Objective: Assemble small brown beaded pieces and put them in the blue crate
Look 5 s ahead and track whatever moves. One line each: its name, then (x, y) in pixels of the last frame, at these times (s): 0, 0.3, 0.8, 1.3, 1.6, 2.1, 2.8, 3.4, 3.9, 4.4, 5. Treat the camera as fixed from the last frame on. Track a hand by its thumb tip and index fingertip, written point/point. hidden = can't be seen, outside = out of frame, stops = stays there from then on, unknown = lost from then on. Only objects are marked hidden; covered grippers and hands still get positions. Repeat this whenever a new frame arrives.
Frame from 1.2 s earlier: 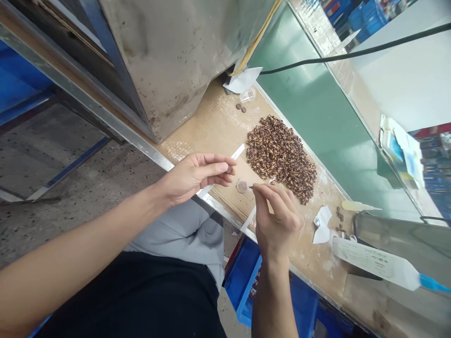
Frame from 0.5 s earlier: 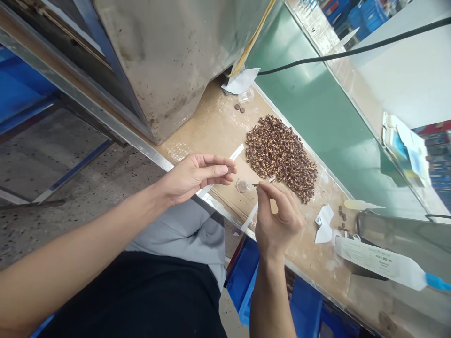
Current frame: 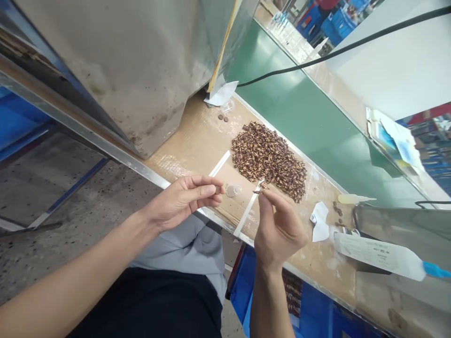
small brown and gold beaded piece: (258, 191) (256, 203) (254, 208) (252, 208) (251, 209) (246, 209) (247, 211) (246, 212) (285, 206) (278, 208) (282, 227)
small round brown disc: (223, 189) (238, 203) (242, 208) (241, 211) (239, 210) (239, 209) (242, 211) (244, 213) (281, 205) (276, 206) (277, 225)
left hand: (220, 190)/(222, 186) (237, 203)/(238, 199) (246, 207)/(242, 208) (243, 208)/(237, 208) (242, 207)/(237, 207) (242, 207)/(236, 207) (247, 208)/(239, 208) (250, 208)/(240, 210) (220, 174)/(218, 183) (215, 173)/(214, 181) (248, 224)/(246, 233)
right hand: (263, 196)/(263, 192) (261, 204)/(263, 201) (263, 204)/(259, 201) (259, 210)/(261, 205) (256, 210)/(258, 206) (253, 210)/(254, 208) (252, 215)/(253, 213) (250, 216)/(251, 214) (288, 211)/(286, 208) (283, 210)/(278, 207) (285, 233)/(288, 230)

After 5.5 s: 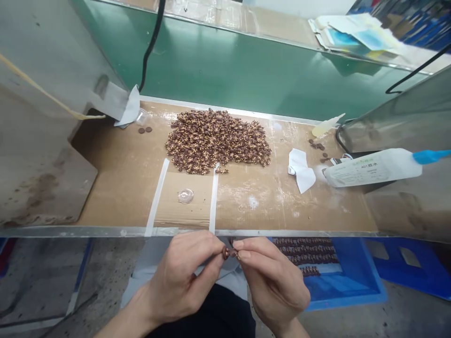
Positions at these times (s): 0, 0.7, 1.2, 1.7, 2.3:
small brown and gold beaded piece: (232, 253) (250, 251) hidden hidden hidden
small round brown disc: (225, 253) (244, 250) hidden hidden hidden
left hand: (222, 254)/(229, 264) (233, 254)/(248, 262) unknown
right hand: (242, 253)/(239, 256) (261, 254)/(265, 255) (331, 254)/(336, 258) (319, 263)/(324, 261) (317, 261)/(325, 263)

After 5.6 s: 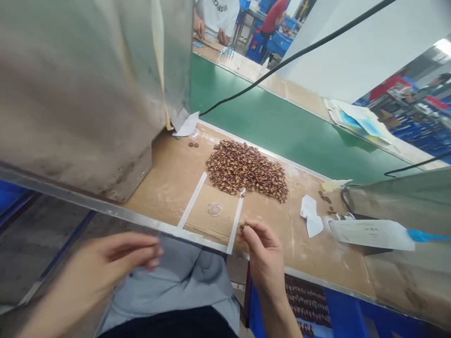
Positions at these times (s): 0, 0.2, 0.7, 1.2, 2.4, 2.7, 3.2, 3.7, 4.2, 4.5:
small brown and gold beaded piece: (242, 228) (222, 238) (209, 243) (249, 219) (211, 213) (209, 213) (212, 210) (213, 211) (230, 221) (230, 228)
small round brown disc: hidden (201, 231) (207, 244) hidden hidden hidden hidden hidden (214, 223) (215, 231)
left hand: (164, 238)/(159, 238) (204, 229)/(203, 228) (210, 242)/(207, 248) (201, 227)/(206, 223) (188, 209)/(194, 205) (188, 209)/(193, 205) (189, 209)/(194, 205) (190, 215)/(194, 211) (209, 225)/(215, 221) (214, 228)/(216, 227)
right hand: (246, 227)/(245, 224) (227, 238)/(227, 234) (211, 244)/(212, 242) (253, 218)/(253, 216) (221, 211)/(217, 211) (220, 212)/(214, 212) (221, 210)/(215, 209) (225, 210)/(219, 208) (235, 223)/(238, 217) (234, 227)/(236, 221)

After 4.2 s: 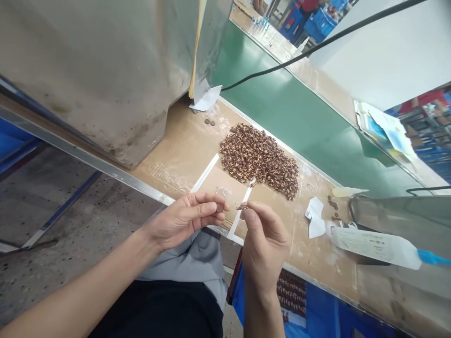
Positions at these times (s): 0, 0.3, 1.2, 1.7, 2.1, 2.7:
small brown and gold beaded piece: (242, 207) (241, 214) (234, 215) (233, 214) (234, 216) (239, 217)
small round brown disc: (224, 206) (224, 214) (225, 215) (225, 215) (228, 216) (236, 217)
left hand: (221, 207)/(225, 204) (225, 210)/(224, 209) (229, 211)/(225, 211) (230, 212)/(226, 211) (232, 211)/(229, 211) (242, 212)/(236, 212)
right hand: (246, 209)/(250, 204) (245, 213)/(247, 208) (239, 215)/(240, 210) (238, 216)/(238, 215) (238, 218)/(238, 217) (242, 219)/(242, 219)

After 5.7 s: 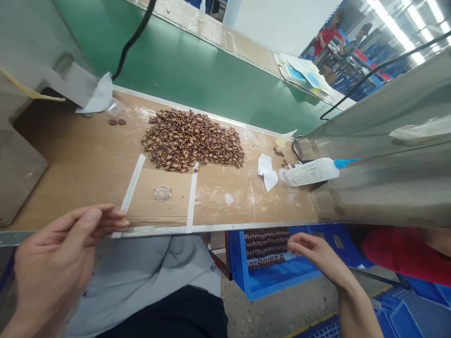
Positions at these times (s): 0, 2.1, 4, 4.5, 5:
small brown and gold beaded piece: hidden hidden hidden (199, 193) (155, 197)
small round brown disc: hidden outside hidden (88, 213) (95, 214)
left hand: (101, 206)/(109, 210) outside (76, 230)/(105, 217) (76, 216)/(94, 207) (85, 214)/(104, 205)

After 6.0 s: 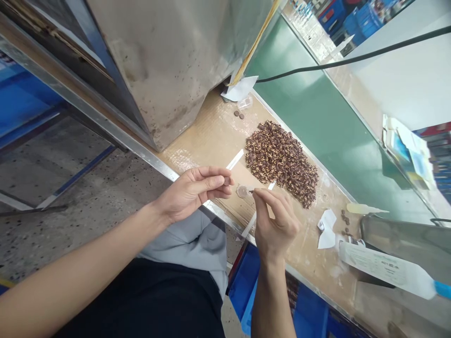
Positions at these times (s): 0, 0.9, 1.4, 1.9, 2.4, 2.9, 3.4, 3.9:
small brown and gold beaded piece: (252, 192) (267, 203) (265, 207) (259, 208) (255, 207) (254, 209) (256, 210) (302, 216)
small round brown disc: (227, 181) (246, 203) (253, 208) (251, 208) (249, 206) (250, 208) (254, 210) (298, 214)
left hand: (229, 179)/(231, 176) (249, 201)/(248, 202) (259, 205)/(252, 208) (256, 204)/(249, 204) (253, 203)/(246, 203) (255, 204)/(247, 204) (262, 206)/(252, 206) (236, 179)/(233, 181)
right hand: (258, 193)/(254, 192) (277, 201)/(272, 199) (274, 207)/(274, 204) (265, 209)/(266, 206) (260, 208)/(262, 206) (258, 211)/(261, 210) (257, 213)/(260, 212) (305, 219)/(302, 216)

